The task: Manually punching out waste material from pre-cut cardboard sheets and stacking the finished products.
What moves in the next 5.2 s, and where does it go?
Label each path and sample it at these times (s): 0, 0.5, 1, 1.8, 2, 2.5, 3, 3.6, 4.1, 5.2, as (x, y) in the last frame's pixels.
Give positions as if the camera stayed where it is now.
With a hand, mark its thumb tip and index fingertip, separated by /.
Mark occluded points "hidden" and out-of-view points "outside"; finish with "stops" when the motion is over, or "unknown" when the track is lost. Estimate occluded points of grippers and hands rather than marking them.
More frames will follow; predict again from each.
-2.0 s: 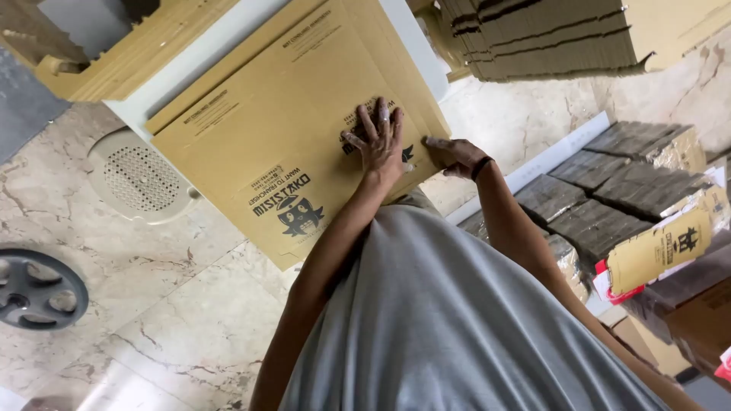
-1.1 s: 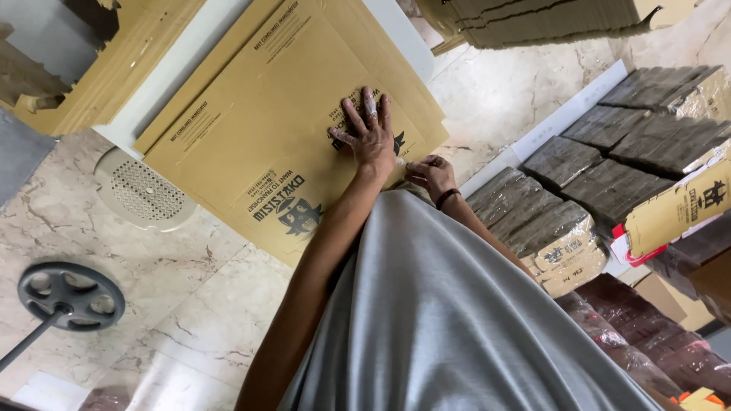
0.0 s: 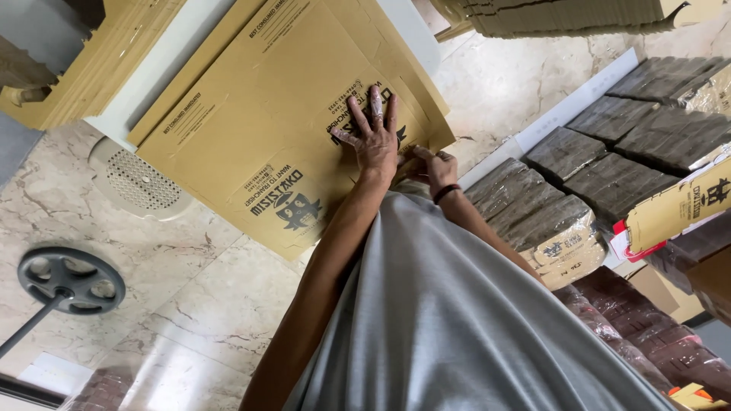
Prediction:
printed die-cut cardboard sheet: (295, 121) (297, 120) (299, 120) (300, 116) (297, 117) (300, 116) (300, 114) (298, 114) (303, 112) (309, 116)
left hand: (383, 151)/(391, 97) (403, 160)/(390, 98) (422, 143)/(399, 79) (393, 135)/(397, 83) (384, 131)/(398, 82) (394, 134)/(402, 86) (424, 135)/(387, 74) (409, 133)/(386, 79) (431, 158)/(423, 153) (409, 171)/(406, 158)
right hand: (414, 147)/(420, 157) (424, 141)/(427, 147) (425, 141)/(425, 148) (426, 133)/(429, 146) (428, 137)/(427, 152) (428, 132)/(429, 141) (432, 118)/(435, 129) (421, 128)/(426, 141) (442, 108)/(440, 128) (456, 97)/(440, 118)

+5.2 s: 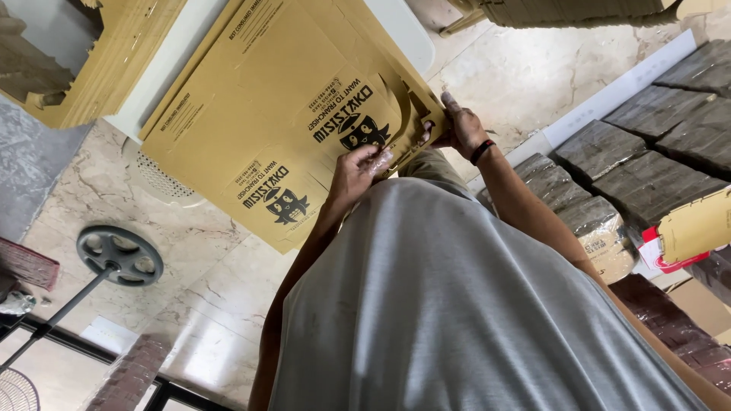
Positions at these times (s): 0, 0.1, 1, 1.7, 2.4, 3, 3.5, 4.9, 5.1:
printed die-cut cardboard sheet: (291, 112) (292, 112) (284, 108) (262, 129) (266, 143) (257, 143) (257, 138) (274, 147) (274, 148)
left hand: (390, 168)/(388, 155) (389, 164)/(385, 153) (409, 154)/(408, 148) (376, 167)/(378, 154) (392, 179)/(404, 159) (328, 110)/(301, 90) (326, 98)/(303, 60) (360, 144)/(368, 147) (348, 141)/(363, 146)
right hand: (442, 92)/(431, 113) (444, 88)/(436, 111) (438, 91)/(433, 116) (410, 71)/(395, 118) (364, 83)/(375, 81) (353, 107)/(358, 104) (349, 106)/(364, 112) (411, 128)/(414, 109) (380, 149)/(378, 134)

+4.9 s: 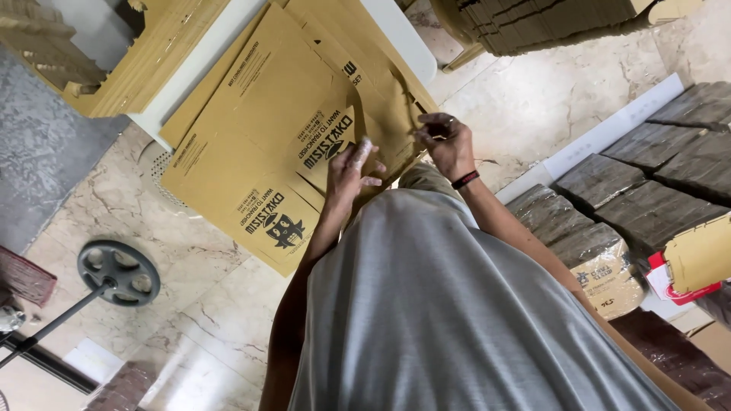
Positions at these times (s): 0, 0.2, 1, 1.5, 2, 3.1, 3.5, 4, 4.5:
printed die-cut cardboard sheet: (286, 146) (285, 144) (274, 140) (278, 141) (282, 142) (279, 161) stops
left hand: (366, 143)/(373, 149) (354, 139)/(368, 148) (339, 159)/(355, 155) (348, 156)/(360, 155) (360, 152)/(370, 150) (403, 171)/(408, 163) (349, 137)/(342, 123) (360, 106)/(303, 74) (343, 115)/(306, 72)
right hand: (413, 136)/(416, 118) (384, 151)/(383, 137) (400, 104)/(415, 88) (375, 80)/(375, 71) (381, 95)/(384, 93) (375, 113)/(387, 116) (366, 117)/(379, 109) (356, 112)/(356, 122) (361, 100)/(361, 115)

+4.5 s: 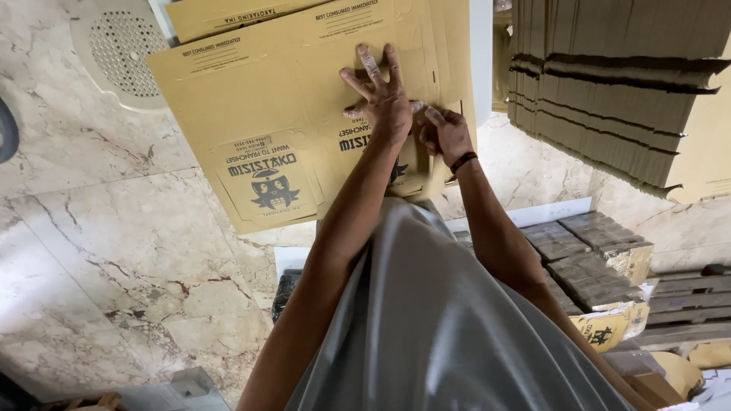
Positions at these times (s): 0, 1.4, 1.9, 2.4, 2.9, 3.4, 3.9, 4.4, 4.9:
printed die-cut cardboard sheet: (306, 114) (306, 115) (303, 118) (300, 117) (297, 113) (294, 114) (295, 115) (291, 112) (294, 122)
left hand: (391, 105)/(388, 45) (402, 109)/(415, 67) (385, 92)/(404, 41) (374, 66)/(401, 29) (373, 69)/(396, 34) (372, 64)/(402, 29) (386, 67)/(399, 32) (379, 66)/(391, 45) (344, 133)/(346, 115)
right hand: (428, 109)/(421, 123) (415, 10)/(415, 11) (406, 11)/(408, 7) (402, 6)/(406, 5) outside/(406, 2) outside/(403, 1) (396, 0)/(400, 11) outside/(356, 17) (376, 10)/(383, 24)

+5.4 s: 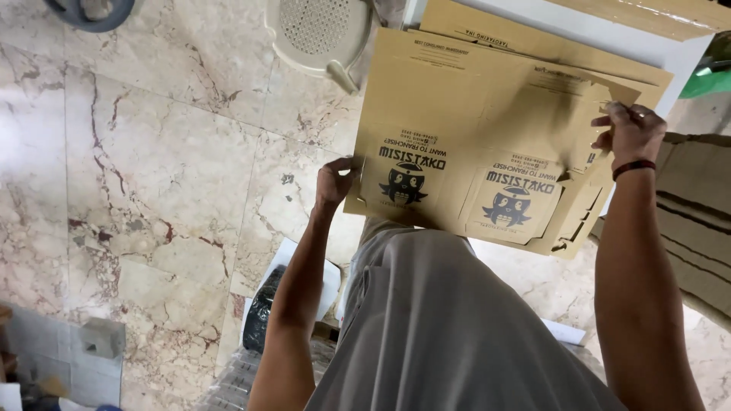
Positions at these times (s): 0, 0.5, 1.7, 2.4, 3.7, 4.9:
printed die-cut cardboard sheet: (475, 146) (462, 160) (488, 156) (479, 139) (480, 133) (493, 136)
left hand: (356, 171)/(360, 162) (360, 203)/(359, 200) (412, 142)/(400, 116) (522, 72)/(522, 78) (546, 72)/(554, 77) (513, 73)/(514, 81)
right hand: (609, 104)/(601, 114) (579, 114)/(580, 127) (612, 110)/(606, 114) (596, 127)/(603, 116) (590, 82)/(571, 97) (522, 74)/(511, 95)

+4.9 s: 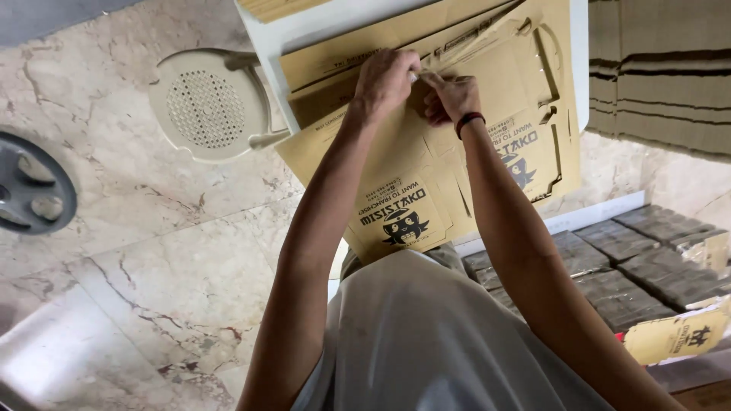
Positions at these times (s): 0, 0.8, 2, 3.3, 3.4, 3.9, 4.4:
left hand: (411, 68)/(417, 76) (387, 84)/(386, 89) (392, 89)/(385, 93) (402, 102)/(396, 112) (398, 94)/(396, 101) (344, 105)/(364, 82) (366, 95)/(367, 70)
right hand: (419, 72)/(423, 96) (389, 92)/(398, 118) (394, 110)/(396, 115) (412, 117)/(404, 118) (405, 108)/(405, 115) (377, 120)/(378, 131) (372, 94)/(369, 129)

